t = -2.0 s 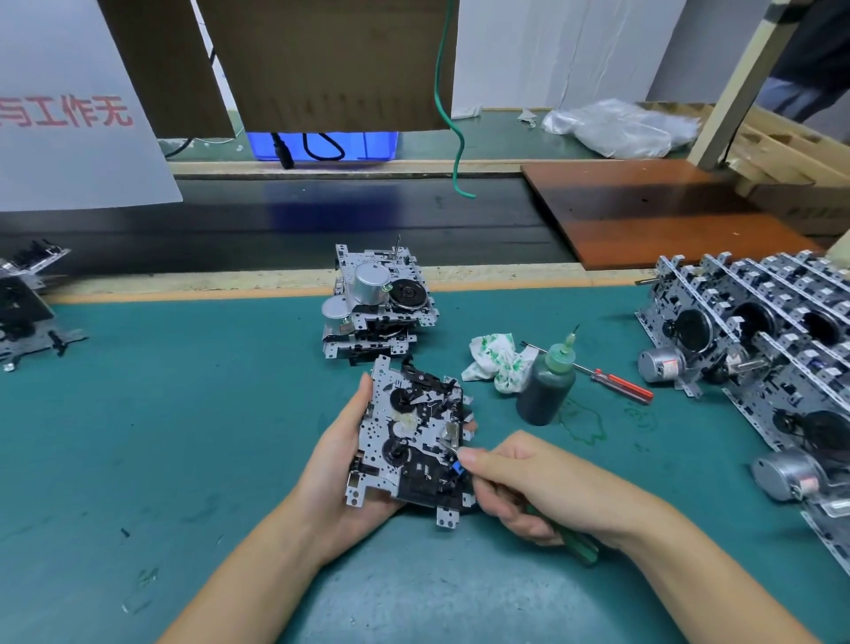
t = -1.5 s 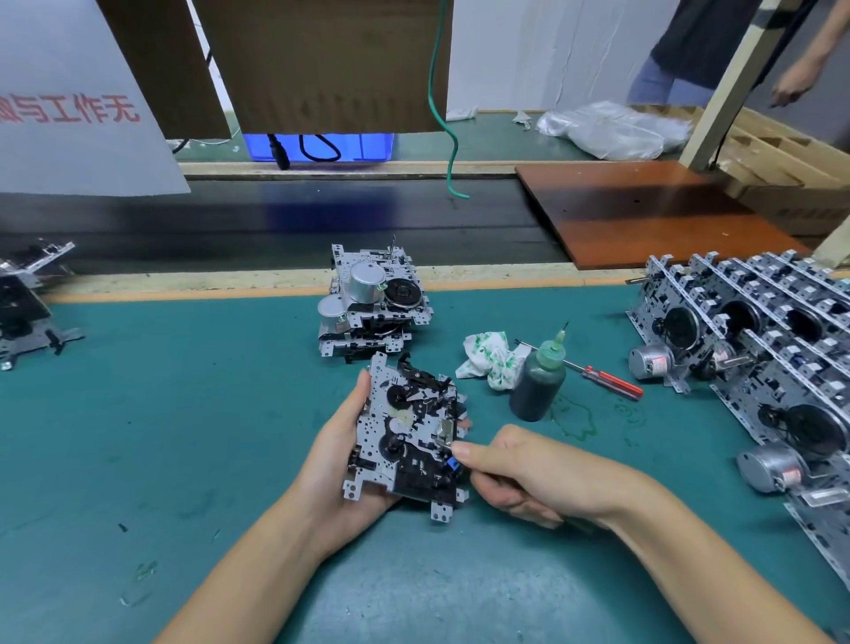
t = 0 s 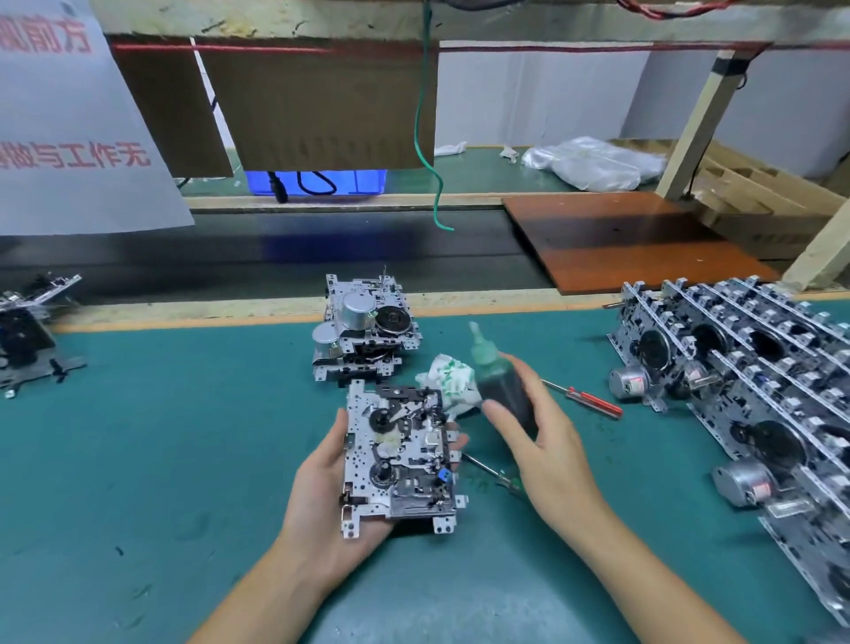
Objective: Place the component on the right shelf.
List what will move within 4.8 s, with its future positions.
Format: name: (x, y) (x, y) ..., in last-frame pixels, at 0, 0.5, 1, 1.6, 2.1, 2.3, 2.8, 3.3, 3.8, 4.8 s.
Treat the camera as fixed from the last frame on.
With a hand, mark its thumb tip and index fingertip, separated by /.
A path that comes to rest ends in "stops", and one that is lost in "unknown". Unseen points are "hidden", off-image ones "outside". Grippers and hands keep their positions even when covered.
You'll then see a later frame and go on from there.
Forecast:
metal cassette mechanism: (400, 455) (406, 460) (407, 461) (407, 459) (406, 461) (406, 460) (426, 490) (460, 540) (452, 525) (460, 525)
lubricant bottle with green nozzle: (502, 388) (548, 395) (544, 400) (540, 401) (548, 394) (551, 377) (499, 401) stops
left hand: (357, 407)/(426, 410) (374, 406)/(444, 421) (369, 409)/(438, 422) (367, 403)/(439, 420) (365, 411)/(441, 422) (378, 413)/(442, 428) (384, 404)/(469, 453) (386, 400)/(419, 518) (460, 612)/(365, 618) (461, 627)/(360, 601)
right hand: (477, 401)/(487, 362) (548, 369)/(533, 384) (539, 366)/(541, 400) (537, 373)/(529, 396) (532, 364)/(530, 380) (562, 359)/(540, 362) (512, 392)/(523, 357) (504, 610)/(542, 552) (498, 570)/(552, 556) (498, 584)/(557, 585)

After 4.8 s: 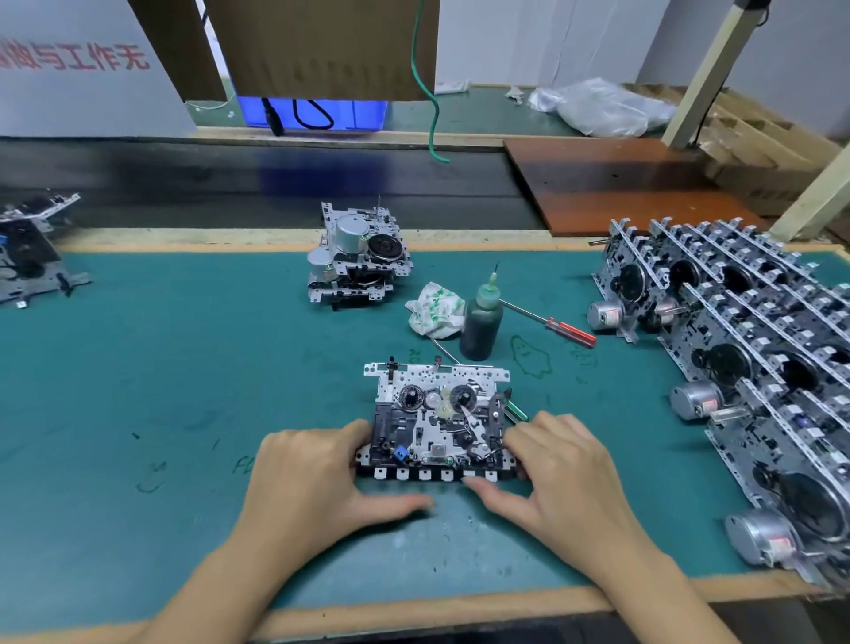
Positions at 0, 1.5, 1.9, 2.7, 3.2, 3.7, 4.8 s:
left hand: (432, 494)/(348, 477) (419, 520)/(346, 489) (407, 481)/(340, 485) (434, 505)/(351, 496) (415, 483)/(332, 477) (361, 375)/(321, 441) (437, 395)/(463, 368)
right hand: (467, 468)/(520, 473) (468, 483)/(532, 478) (463, 506)/(530, 480) (472, 487)/(531, 483) (479, 460)/(533, 483) (484, 398)/(521, 433) (473, 454)/(490, 431)

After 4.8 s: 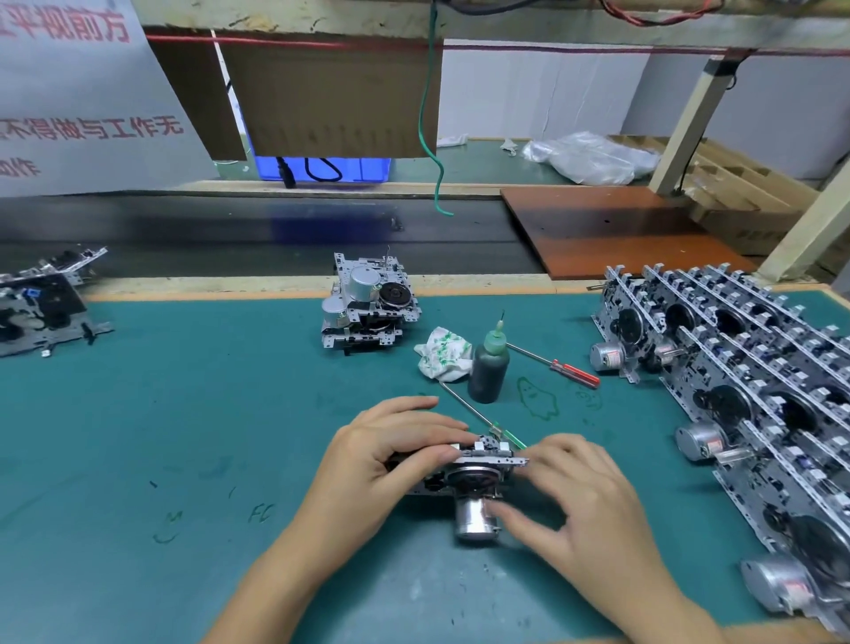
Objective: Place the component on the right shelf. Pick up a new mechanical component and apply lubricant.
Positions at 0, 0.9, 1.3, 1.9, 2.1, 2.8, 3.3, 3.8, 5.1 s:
metal cassette mechanism: (458, 478) (458, 479) (459, 476) (462, 479) (552, 418) (812, 273) (794, 285) hidden hidden
metal cassette mechanism: (42, 315) (42, 315) (42, 315) (42, 315) (42, 315) (42, 315) (42, 315) (42, 315) (49, 334)
left hand: (453, 442)/(476, 414) (454, 444)/(479, 433) (455, 440)/(479, 409) (455, 445)/(445, 446) (559, 363)/(541, 364) (804, 238)/(801, 228) (800, 270)/(790, 256) (391, 371)/(391, 350) (56, 337)/(51, 299)
right hand: (487, 499)/(502, 475) (470, 487)/(465, 442) (492, 504)/(502, 493) (468, 457)/(500, 451) (575, 385)/(610, 399) (819, 234)/(832, 248) (791, 254)/(811, 238) (383, 361)/(375, 382) (94, 330)/(85, 298)

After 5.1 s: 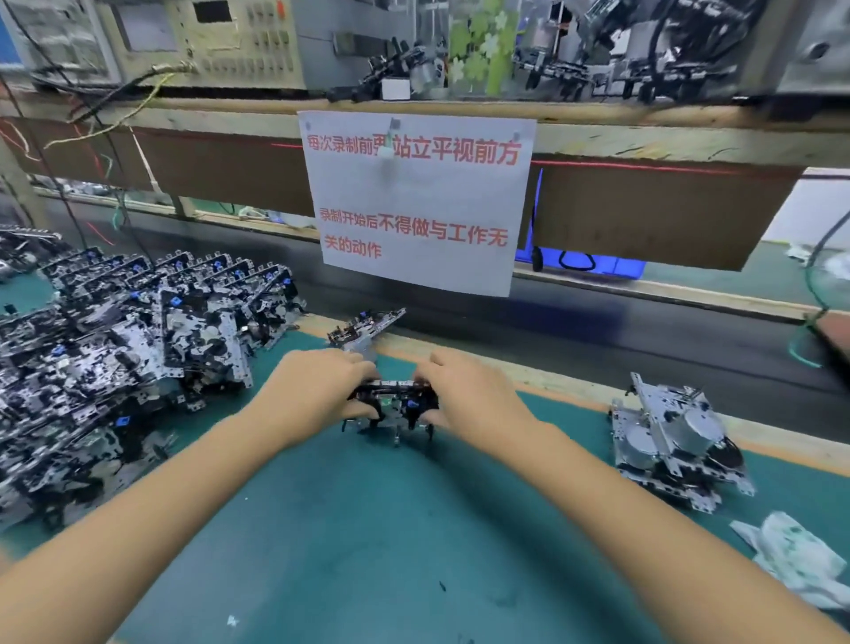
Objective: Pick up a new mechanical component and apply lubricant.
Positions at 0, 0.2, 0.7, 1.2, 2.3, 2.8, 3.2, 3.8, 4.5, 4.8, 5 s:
metal cassette mechanism: (393, 402) (525, 482) outside outside outside outside outside outside outside outside outside
left hand: (389, 402)/(387, 364) (486, 519)/(476, 463) outside outside outside/(797, 604) (810, 609)/outside (820, 606)/(830, 593) (698, 530)/(805, 595) (688, 526)/(797, 612) (686, 537)/(797, 622) (684, 536)/(795, 619)
right hand: (415, 402)/(413, 371) (556, 512)/(546, 463) outside outside outside outside outside outside outside outside outside

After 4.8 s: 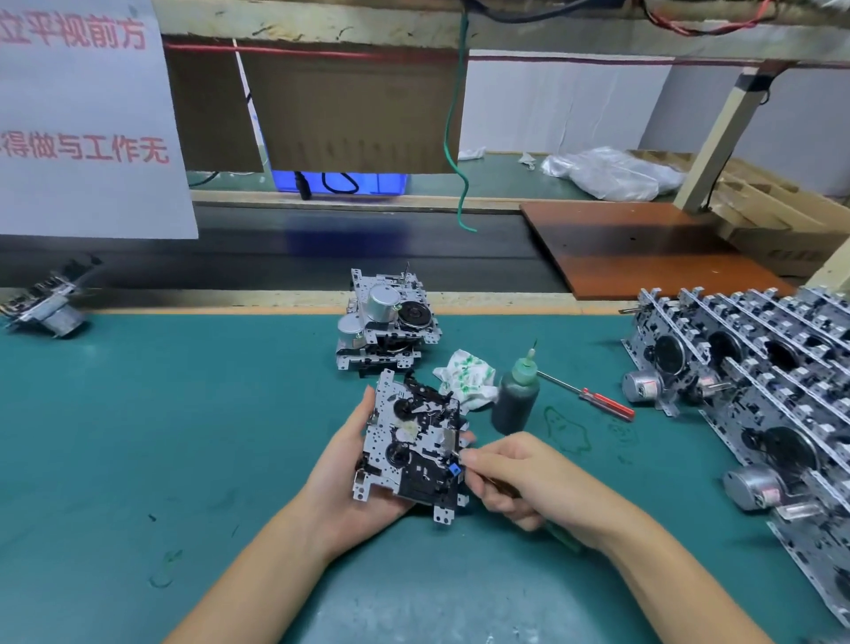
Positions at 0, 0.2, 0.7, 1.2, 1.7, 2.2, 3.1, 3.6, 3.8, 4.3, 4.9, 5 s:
metal cassette mechanism: (414, 444) (412, 445) (419, 447) (418, 445) (418, 455) (420, 461) (418, 462) (423, 445) (423, 447) (412, 451) (423, 455) (422, 454)
lubricant bottle with green nozzle: (515, 396) (515, 396) (515, 396) (515, 396) (515, 396) (515, 396) (515, 396) (515, 396) (515, 396) (515, 396) (529, 385) (543, 380)
green-handled screwdriver: (538, 514) (530, 517) (548, 521) (549, 528) (513, 445) (516, 452) (504, 448) (520, 443) (519, 445) (517, 434) (554, 485) (554, 485)
left hand: (380, 389)/(451, 421) (379, 389)/(450, 419) (388, 386)/(455, 417) (385, 385)/(453, 416) (390, 389)/(450, 412) (392, 390)/(452, 415) (394, 391)/(452, 418) (376, 379)/(452, 418) (376, 379)/(452, 420) (369, 375)/(452, 423) (399, 399)/(466, 419) (408, 395)/(469, 419)
right hand: (454, 453)/(480, 496) (451, 452)/(473, 501) (453, 452)/(498, 500) (451, 449)/(499, 506) (448, 464)/(469, 449) (448, 473)/(463, 458) (460, 470)/(458, 466) (467, 428)/(455, 440) (471, 429)/(457, 443) (508, 429)/(500, 434) (516, 385)/(520, 374) (535, 375)/(542, 362)

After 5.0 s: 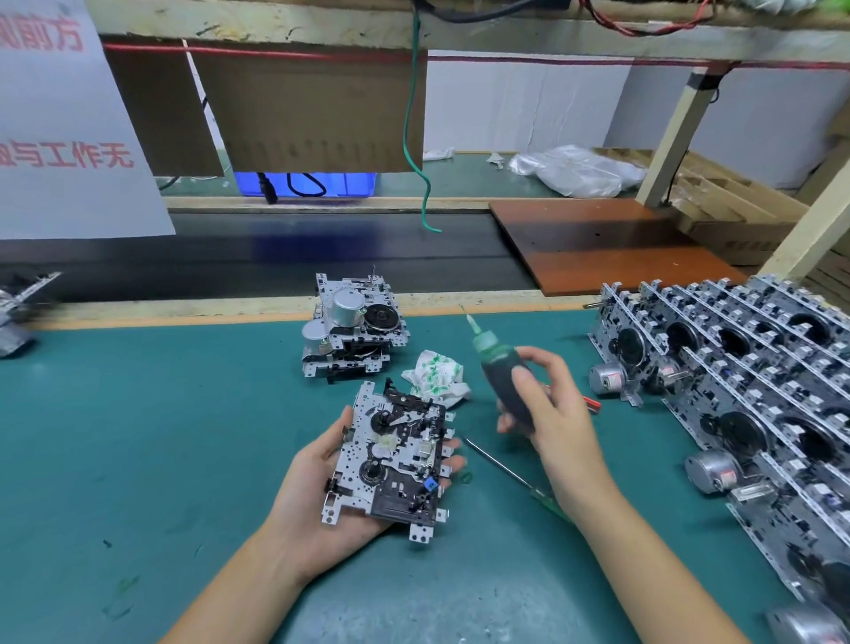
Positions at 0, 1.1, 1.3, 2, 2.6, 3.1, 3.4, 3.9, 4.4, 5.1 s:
metal cassette mechanism: (389, 459) (391, 460) (392, 461) (392, 460) (428, 538) (453, 533) stops
lubricant bottle with green nozzle: (507, 378) (526, 399) (529, 399) (517, 399) stops
left hand: (373, 400)/(436, 421) (387, 419)/(444, 421) (388, 423)/(443, 422) (345, 388)/(435, 426) (389, 403)/(443, 507) outside/(367, 601) (458, 616)/(375, 626) (428, 598)/(342, 628) (444, 614)/(350, 622) (426, 605)/(348, 627)
right hand: (501, 373)/(507, 360) (509, 377)/(504, 400) (512, 377)/(504, 396) (493, 410)/(526, 378) (491, 584)/(508, 526) (489, 583)/(547, 567) (487, 603)/(544, 572) (490, 621)/(543, 586) (483, 614)/(538, 592) (490, 618)/(546, 593)

